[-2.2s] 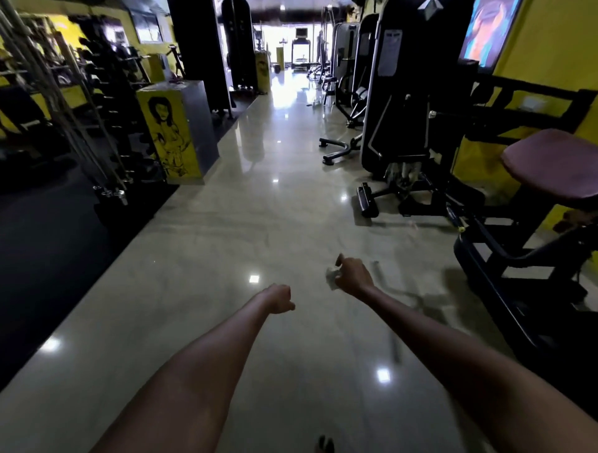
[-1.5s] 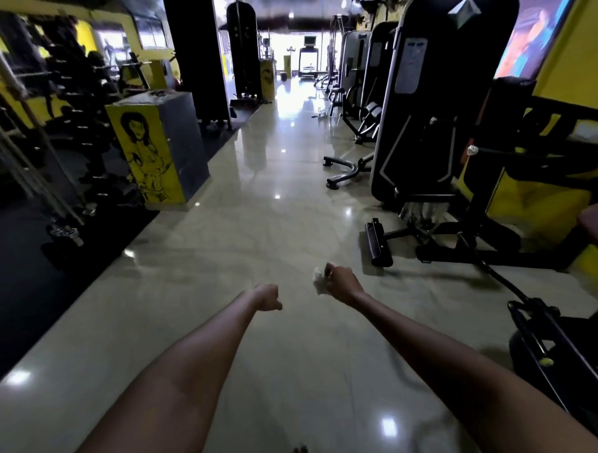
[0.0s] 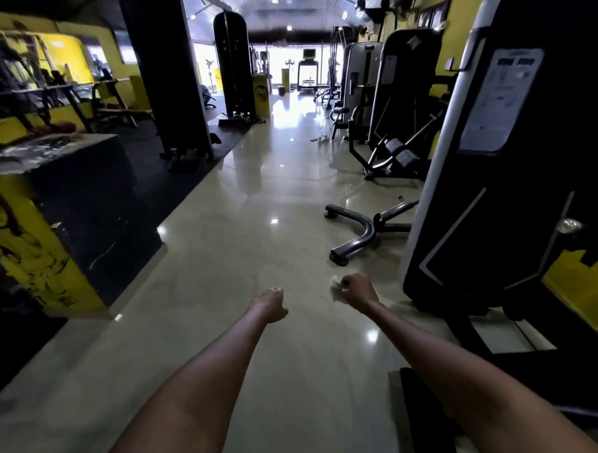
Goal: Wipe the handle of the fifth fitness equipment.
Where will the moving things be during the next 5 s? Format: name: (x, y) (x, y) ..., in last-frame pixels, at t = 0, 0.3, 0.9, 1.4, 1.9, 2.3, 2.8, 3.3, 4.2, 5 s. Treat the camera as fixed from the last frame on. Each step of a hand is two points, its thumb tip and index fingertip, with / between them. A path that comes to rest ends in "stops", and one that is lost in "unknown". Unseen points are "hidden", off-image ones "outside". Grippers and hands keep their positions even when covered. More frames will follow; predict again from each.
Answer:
crumpled white wipe: (336, 289) (337, 236) (330, 182) (323, 159) (322, 139) (326, 135) (342, 132) (357, 128) (389, 132) (383, 140)
left hand: (288, 306)/(280, 293) (303, 255)/(297, 247) (309, 197)/(302, 194) (306, 166)/(301, 165) (308, 147)/(304, 145) (310, 139)/(307, 137) (328, 132)/(329, 130) (349, 127)/(352, 126) (387, 131)/(394, 132) (392, 141)/(393, 142)
right hand: (341, 289)/(348, 294) (342, 238)/(347, 239) (334, 182)/(334, 186) (326, 159)/(325, 159) (326, 140)/(325, 140) (329, 136)/(328, 137) (344, 130)/(343, 133) (356, 127)/(355, 130) (390, 130)/(389, 133) (381, 138)/(380, 141)

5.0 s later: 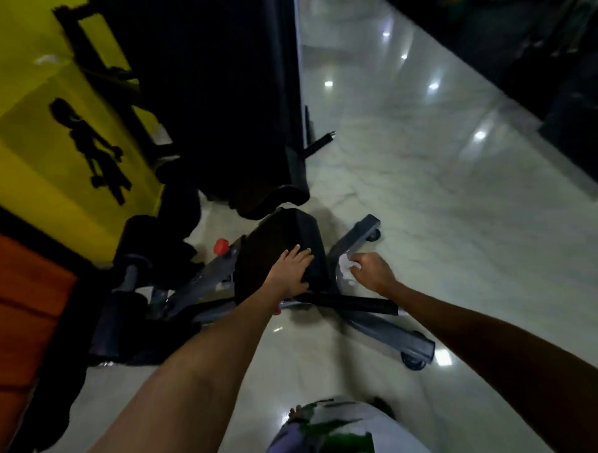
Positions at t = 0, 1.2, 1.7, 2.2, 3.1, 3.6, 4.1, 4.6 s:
crumpled white wipe: (347, 267) (354, 334) (365, 303) (371, 303) (369, 301) (381, 310) (343, 311) (332, 306)
left hand: (310, 281)/(312, 250) (319, 280)/(323, 272) stops
right hand: (354, 268)/(354, 271) (364, 336)/(358, 336) (348, 309)/(365, 298) (367, 314)/(376, 300) (363, 305)/(368, 298) (367, 317)/(376, 316) (330, 313)/(342, 312) (325, 308)/(330, 308)

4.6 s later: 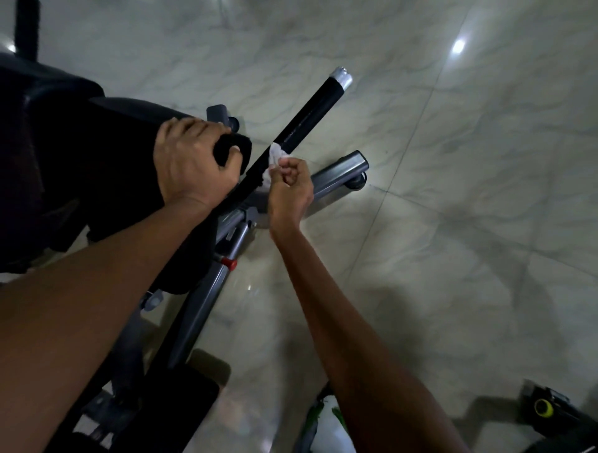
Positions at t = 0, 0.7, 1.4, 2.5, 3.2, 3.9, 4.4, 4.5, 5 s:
crumpled white wipe: (275, 162) (288, 128) (343, 60) (340, 68) (334, 64) (329, 75) (347, 71) (343, 69) (325, 74)
right hand: (270, 172)/(275, 167) (290, 144)/(286, 132) (347, 87)/(341, 71) (350, 73)/(333, 81) (349, 71)/(340, 78) (338, 57)/(329, 67) (333, 82)/(330, 75) (325, 81)/(327, 74) (330, 57)/(319, 75)

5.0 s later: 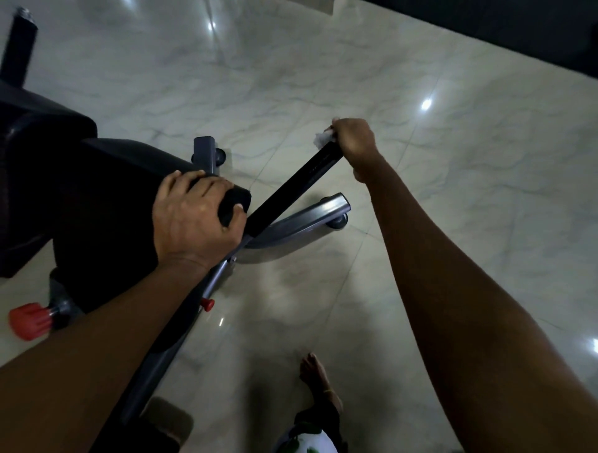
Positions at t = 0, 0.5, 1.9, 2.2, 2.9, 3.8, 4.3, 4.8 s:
crumpled white wipe: (326, 137) (350, 144) (297, 175) (300, 168) hidden (253, 225) (301, 175) (272, 209)
right hand: (332, 123)/(320, 137) (344, 150)/(336, 148) (292, 201)/(273, 189) (312, 177)/(296, 169) (273, 231)/(253, 216) (271, 249)/(251, 236) (292, 193)/(291, 185) (276, 217)/(279, 211)

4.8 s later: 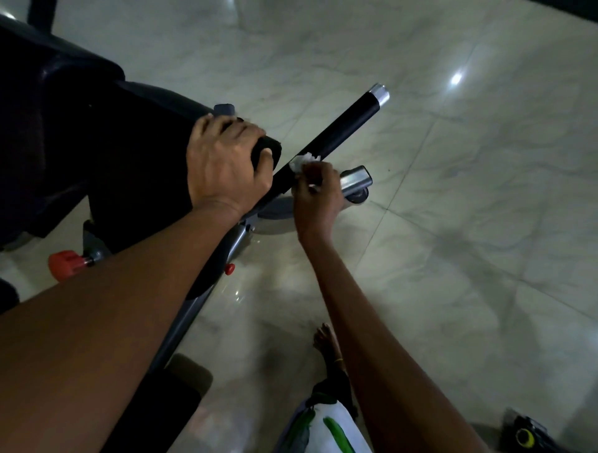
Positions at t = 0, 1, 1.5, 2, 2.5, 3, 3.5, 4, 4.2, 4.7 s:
crumpled white wipe: (303, 164) (381, 107) (370, 86) (341, 112) (294, 150) (291, 155) (322, 131) (288, 158) (283, 167) (336, 119)
right hand: (307, 173)/(309, 167) (372, 127)/(376, 120) (365, 106)/(363, 90) (363, 126)/(341, 113) (320, 158)/(300, 147) (304, 172)/(285, 163) (335, 132)/(330, 127) (299, 176)/(286, 167) (309, 165)/(290, 166) (370, 125)/(341, 117)

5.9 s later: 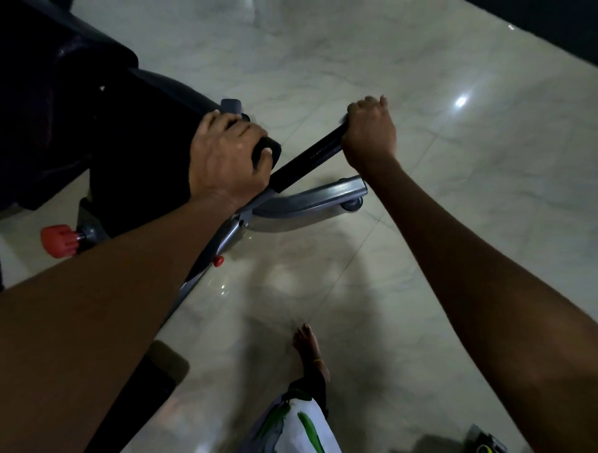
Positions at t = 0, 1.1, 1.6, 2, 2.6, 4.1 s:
crumpled white wipe: hidden (332, 133) (441, 24) outside outside outside
left hand: (265, 144)/(258, 132) (276, 155)/(253, 142) (365, 70)/(348, 61) (365, 29)/(343, 28) outside (71, 10)/outside
right hand: (357, 114)/(354, 108) (354, 129)/(332, 129) (472, 8)/(433, 25) outside outside outside

